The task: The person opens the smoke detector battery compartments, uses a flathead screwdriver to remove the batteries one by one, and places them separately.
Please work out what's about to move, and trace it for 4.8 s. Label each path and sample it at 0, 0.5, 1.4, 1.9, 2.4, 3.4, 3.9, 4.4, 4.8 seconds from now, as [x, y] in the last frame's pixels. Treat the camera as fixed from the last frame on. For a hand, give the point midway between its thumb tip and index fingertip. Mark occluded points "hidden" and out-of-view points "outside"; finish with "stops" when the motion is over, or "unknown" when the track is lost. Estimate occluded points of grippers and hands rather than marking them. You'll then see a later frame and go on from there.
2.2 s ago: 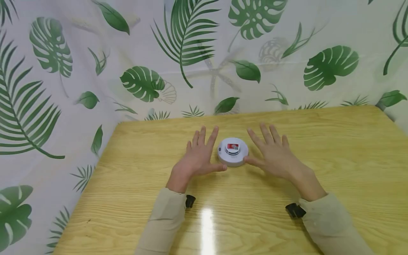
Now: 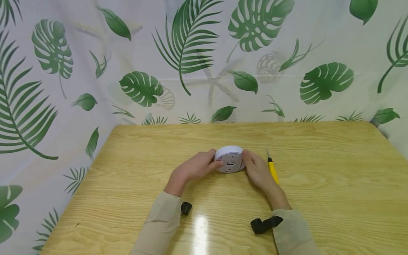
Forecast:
left hand: [225, 159] [224, 157] [223, 151] [222, 150] [221, 149] [225, 153] [226, 157] stops

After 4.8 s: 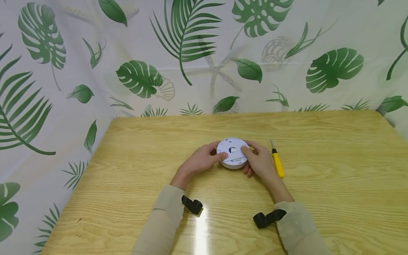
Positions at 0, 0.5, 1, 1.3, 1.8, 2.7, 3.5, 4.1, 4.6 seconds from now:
white mounting plate with hole: [233, 150] [233, 150] [232, 151] [233, 151] [233, 150] [287, 134] [292, 143] stops
yellow-handled screwdriver: [277, 159] [277, 159] [277, 159] [277, 159] [277, 159] [277, 159] [277, 159] [277, 159] [274, 145]
blue and yellow battery: hidden hidden hidden hidden hidden [225, 149] [224, 150] [232, 159] [233, 160]
right hand: [244, 143] [246, 143] [237, 147] [237, 149] [239, 145] [292, 133] [295, 137] [269, 145] [274, 148]

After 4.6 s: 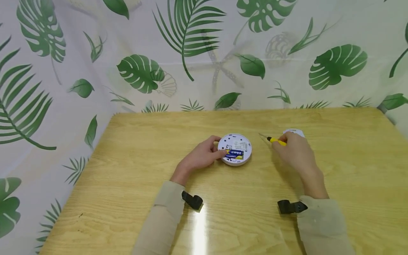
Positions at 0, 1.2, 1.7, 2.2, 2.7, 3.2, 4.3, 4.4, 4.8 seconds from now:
yellow-handled screwdriver: [277, 142] [250, 138] [257, 140] [263, 139] [275, 143] [274, 143] [290, 134] stops
blue and yellow battery: [235, 157] [234, 159] [237, 156] [240, 156] [239, 158] [243, 157] [245, 151] [245, 150] [242, 145]
left hand: [230, 144] [231, 144] [233, 141] [236, 141] [235, 143] [235, 143] [227, 151] [226, 152] [224, 153]
right hand: [276, 145] [250, 136] [254, 134] [258, 127] [272, 135] [271, 134] [283, 127] [282, 127] [279, 128]

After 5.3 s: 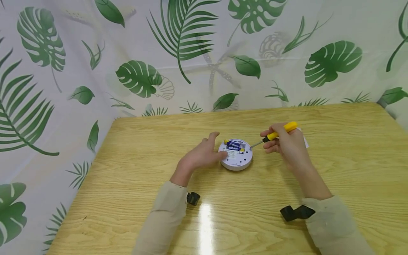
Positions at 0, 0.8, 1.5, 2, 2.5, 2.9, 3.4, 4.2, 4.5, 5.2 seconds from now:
yellow-handled screwdriver: [273, 135] [248, 137] [268, 141] [267, 144] [267, 141] [278, 132] [272, 144] [268, 160] stops
blue and yellow battery: [235, 148] [235, 148] [235, 149] [235, 149] [235, 148] [234, 149] [234, 149] [233, 150] [236, 148] [274, 143]
left hand: [227, 141] [238, 145] [238, 145] [238, 146] stops
right hand: [270, 128] [254, 134] [273, 137] [272, 140] [275, 135] [268, 131] [275, 157] [242, 147] [245, 148] [278, 148]

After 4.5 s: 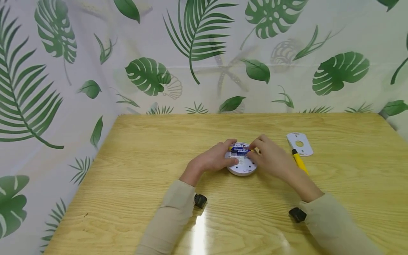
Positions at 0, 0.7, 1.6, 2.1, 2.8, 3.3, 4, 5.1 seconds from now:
blue and yellow battery: [244, 151] [281, 148] stops
blue and yellow battery: [235, 149] [236, 149] [236, 149] [234, 149] [283, 150] [285, 162] [287, 169] [287, 167]
right hand: [252, 150] [284, 153] [270, 148] [237, 148] [283, 154] [288, 164] [289, 160] [306, 148]

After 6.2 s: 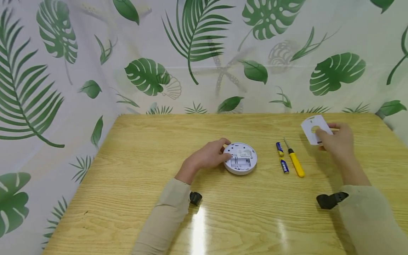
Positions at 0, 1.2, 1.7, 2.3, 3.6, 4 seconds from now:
white mounting plate with hole: [316, 130] [261, 132] [253, 141] [241, 153] [242, 156] [242, 158]
right hand: [316, 128] [267, 130] [260, 136] [249, 147] [250, 149] [249, 153]

